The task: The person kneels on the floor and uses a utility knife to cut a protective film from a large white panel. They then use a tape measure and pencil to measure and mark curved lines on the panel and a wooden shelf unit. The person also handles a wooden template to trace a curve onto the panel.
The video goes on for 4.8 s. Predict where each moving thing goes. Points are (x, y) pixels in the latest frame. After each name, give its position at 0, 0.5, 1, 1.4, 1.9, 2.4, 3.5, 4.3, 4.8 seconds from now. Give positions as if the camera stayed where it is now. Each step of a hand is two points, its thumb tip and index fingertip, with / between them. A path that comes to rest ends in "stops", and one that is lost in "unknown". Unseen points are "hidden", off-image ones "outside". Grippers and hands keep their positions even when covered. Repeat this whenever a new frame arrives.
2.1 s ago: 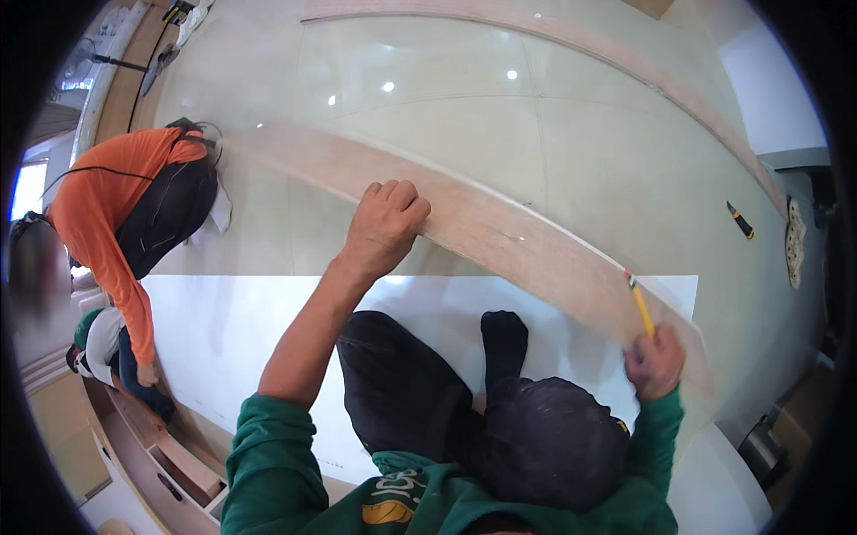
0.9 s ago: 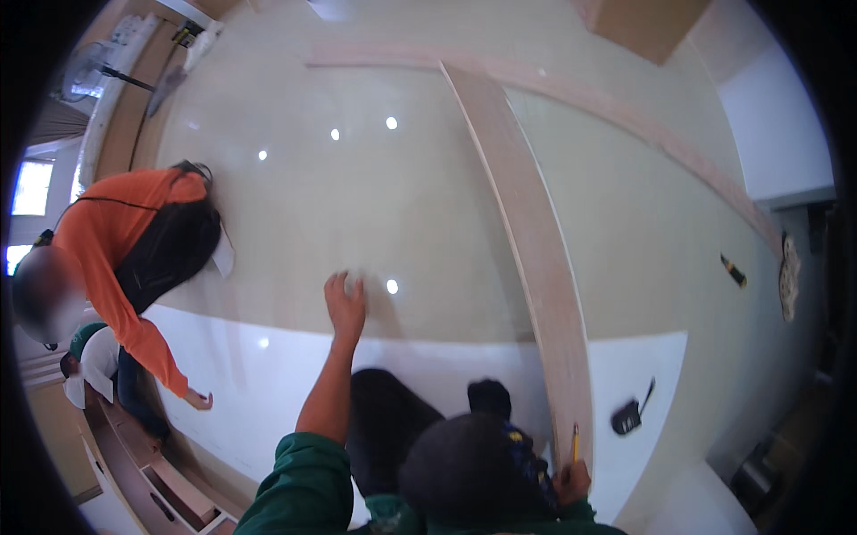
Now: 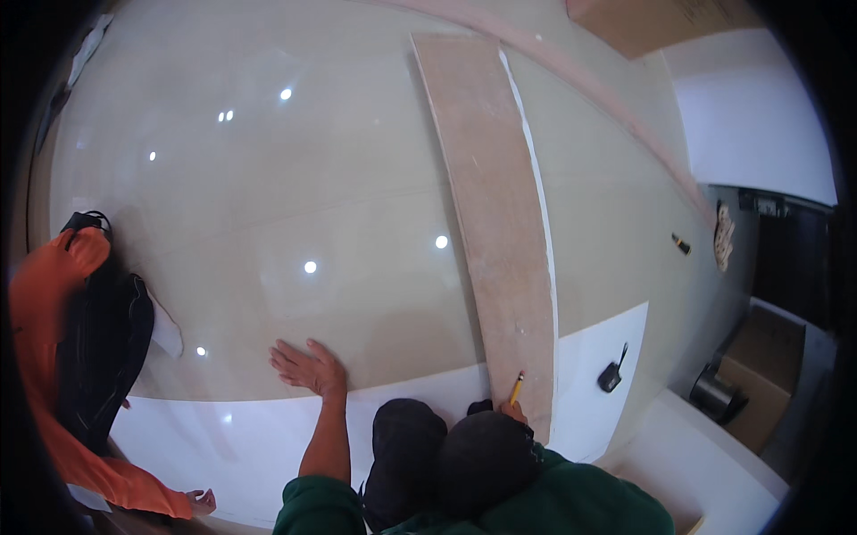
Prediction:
long plywood board with white edge: (503, 221) (546, 325) (535, 358) (513, 363) (546, 384) stops
yellow pencil: (516, 389) (543, 372) (567, 366) (561, 381) (505, 320) (431, 388) (423, 400) (436, 397) (436, 393)
left hand: (307, 341)/(275, 343) (306, 344)/(271, 336) (311, 400)/(282, 391) unknown
right hand: (495, 413)/(502, 413) (515, 394)/(525, 390) (533, 383)/(553, 375) (528, 395)/(543, 386) (497, 350)/(494, 336) (450, 399)/(448, 384) (437, 403)/(441, 403) (445, 402)/(446, 398) (446, 397)/(446, 392)

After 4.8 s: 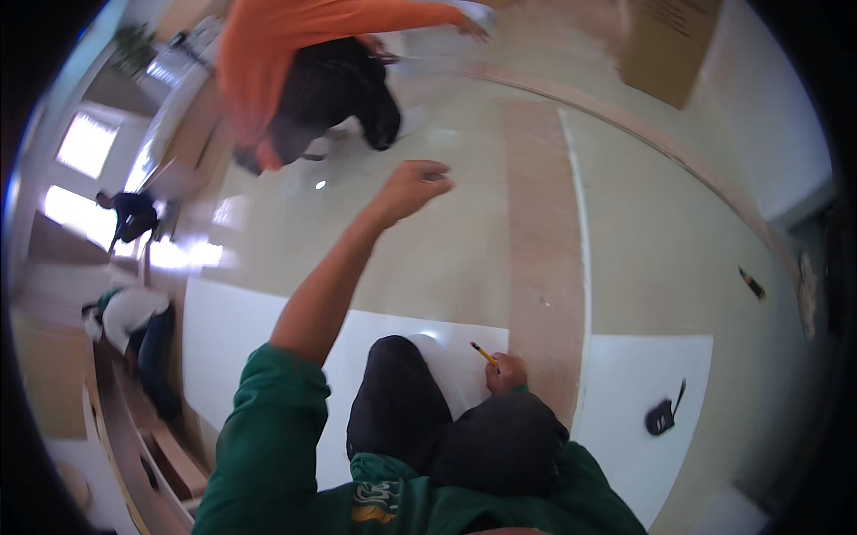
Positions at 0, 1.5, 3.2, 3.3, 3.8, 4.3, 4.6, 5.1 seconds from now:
yellow pencil: (485, 354) (500, 354) (582, 349) (568, 350) (583, 164) (612, 120) (685, 112) (761, 248)
long white laminate strip: hidden (467, 153) (543, 259) (539, 260) (499, 220) (446, 186) (511, 189) (469, 260)
left hand: (451, 187)/(447, 174) (420, 195)/(396, 162) (512, 297)/(516, 296) (502, 298)/(508, 298) (421, 331)/(430, 323) (228, 369)/(226, 364) (258, 347)/(258, 340) (275, 356)/(322, 323)
right hand: (491, 363)/(494, 358) (498, 360)/(499, 356) (565, 343)/(541, 337) (550, 338)/(529, 332) (570, 156)/(559, 170) (597, 108)/(570, 102) (657, 94)/(634, 70) (717, 202)/(687, 158)

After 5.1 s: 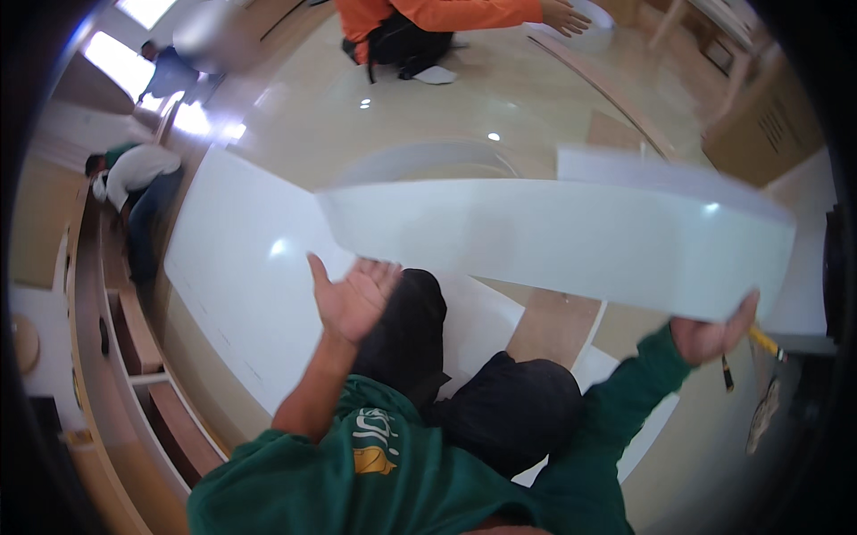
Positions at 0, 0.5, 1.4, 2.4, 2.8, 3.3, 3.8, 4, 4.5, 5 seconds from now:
yellow pencil: (765, 341) (718, 409) (682, 355) (572, 313) (608, 325) (620, 434) (569, 344) (551, 341) (551, 342) (680, 372)
black tape measure with green blade: (616, 442) (616, 442) (616, 442) (616, 442) (616, 442) (615, 440) (556, 343) (528, 336) (521, 347) (507, 256)
long white laminate strip: (589, 241) (530, 148) (394, 174) (479, 257) (502, 255) (509, 258) stops
left hand: (314, 250)/(377, 234) (272, 92)/(285, 80) (98, 91)/(102, 83) (455, 271)/(454, 256) (457, 269)/(455, 255) (487, 286)/(489, 273) (554, 334)/(555, 334) (530, 315)/(533, 333) (524, 362)/(525, 349) (471, 258)/(475, 248)
right hand: (751, 293)/(746, 252) (724, 377)/(721, 367) (679, 334)/(675, 333) (555, 303)/(548, 309) (591, 326)/(585, 337) (600, 435)/(622, 440) (559, 346)/(560, 344) (540, 343)/(537, 341) (529, 346)/(530, 346) (665, 362)/(664, 366)

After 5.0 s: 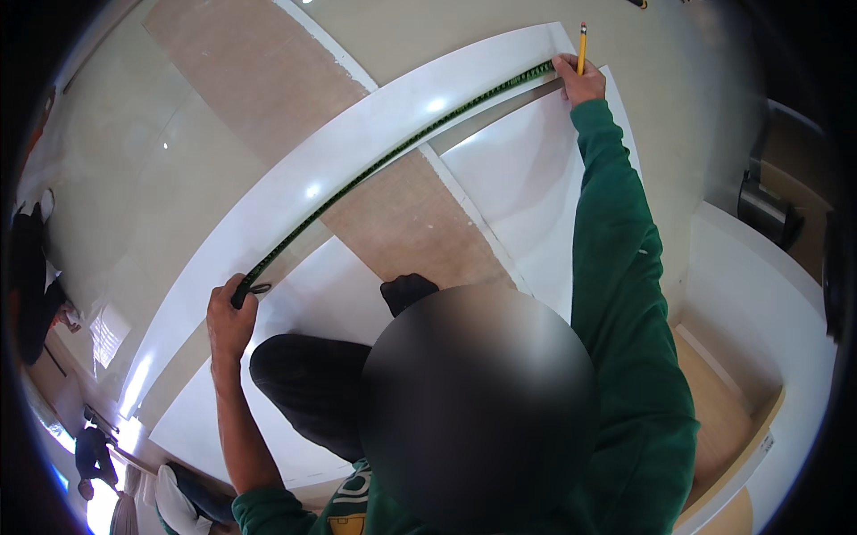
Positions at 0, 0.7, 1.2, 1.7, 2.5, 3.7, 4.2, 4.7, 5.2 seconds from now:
yellow pencil: (583, 48) (564, 93) (579, 58) (576, 51) (583, 49) (612, 48) (547, 60) (599, 67) (679, 83)
black tape measure with green blade: (242, 292) (265, 295) (270, 250) (280, 233) (277, 224) (262, 244) (262, 274) (291, 256) (399, 201)
long white laminate strip: (288, 191) (288, 191) (288, 191) (288, 191) (288, 191) (288, 191) (288, 191) (288, 191) (368, 156)
left hand: (251, 294)/(244, 275) (267, 292)/(266, 283) (267, 246)/(271, 245) (280, 222)/(281, 228) (283, 216)/(281, 222) (266, 238)/(259, 251) (266, 253)/(257, 271) (301, 232)/(291, 247) (413, 196)/(396, 207)
right hand: (552, 57)/(555, 59) (534, 84)/(533, 93) (531, 51)/(566, 72) (554, 55)/(560, 68) (565, 54)/(576, 58) (594, 53)/(601, 71) (531, 70)/(537, 89) (575, 64)/(577, 74) (654, 72)/(647, 84)

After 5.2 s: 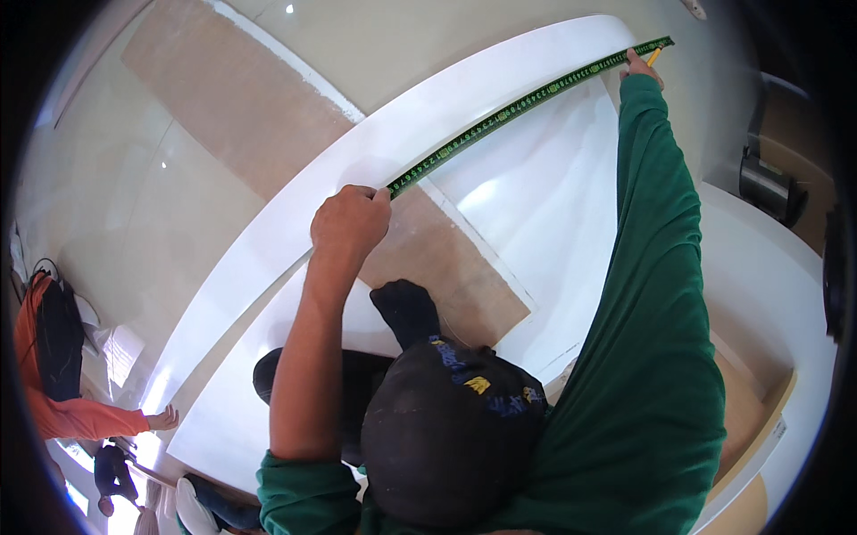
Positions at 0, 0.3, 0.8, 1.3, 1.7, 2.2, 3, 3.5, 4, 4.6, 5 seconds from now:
yellow pencil: (653, 56) (603, 63) (616, 58) (616, 49) (615, 51) (614, 44) (618, 43) (614, 40) stops
black tape measure with green blade: (368, 203) (340, 212) (352, 212) (364, 203) (357, 206) (349, 207) (357, 201) (337, 216) (334, 217) (332, 208) (333, 207)
long white laminate strip: (341, 163) (359, 158) (358, 145) stops
left hand: (377, 198)/(366, 209) (358, 198)/(345, 210) (361, 196)/(353, 209) (373, 186)/(366, 197) (365, 194)/(356, 202) (363, 186)/(353, 200) (376, 174)/(352, 194) (362, 188)/(342, 208) (367, 179)/(343, 199) stops
right hand: (626, 48)/(621, 61) (584, 67)/(592, 82) (595, 58)/(614, 67) (605, 54)/(619, 54) (608, 58)/(614, 58) (611, 54)/(618, 57) (611, 54)/(619, 59) (609, 53)/(620, 57) (608, 52)/(621, 56) (605, 51)/(617, 55) (605, 53)/(614, 56)

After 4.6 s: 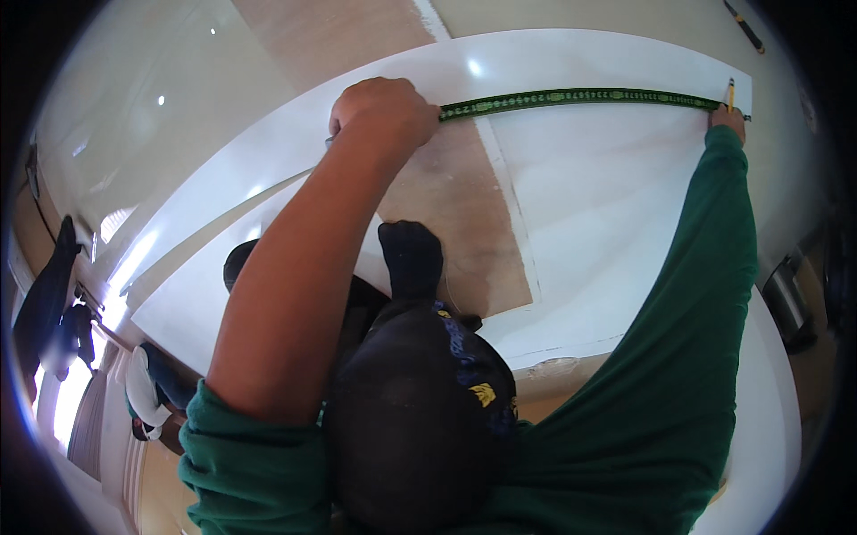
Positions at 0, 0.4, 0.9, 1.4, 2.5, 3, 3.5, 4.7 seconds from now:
yellow pencil: (731, 95) (729, 95) (630, 120) (519, 106) (513, 96) (513, 95) (514, 95) (627, 126)
left hand: (430, 112)/(394, 123) (430, 110)/(392, 119) (413, 114)/(396, 114) (419, 115)/(395, 116) (421, 114)/(397, 108) (420, 114)/(398, 107) (420, 115)/(398, 110) (414, 109)/(375, 108)
right hand: (719, 102)/(727, 112) (720, 104)/(725, 112) (611, 109)/(601, 102) (470, 100)/(473, 98) (469, 103)/(478, 100) (467, 98)/(474, 99) (466, 101)/(476, 99) (628, 101)/(648, 108)

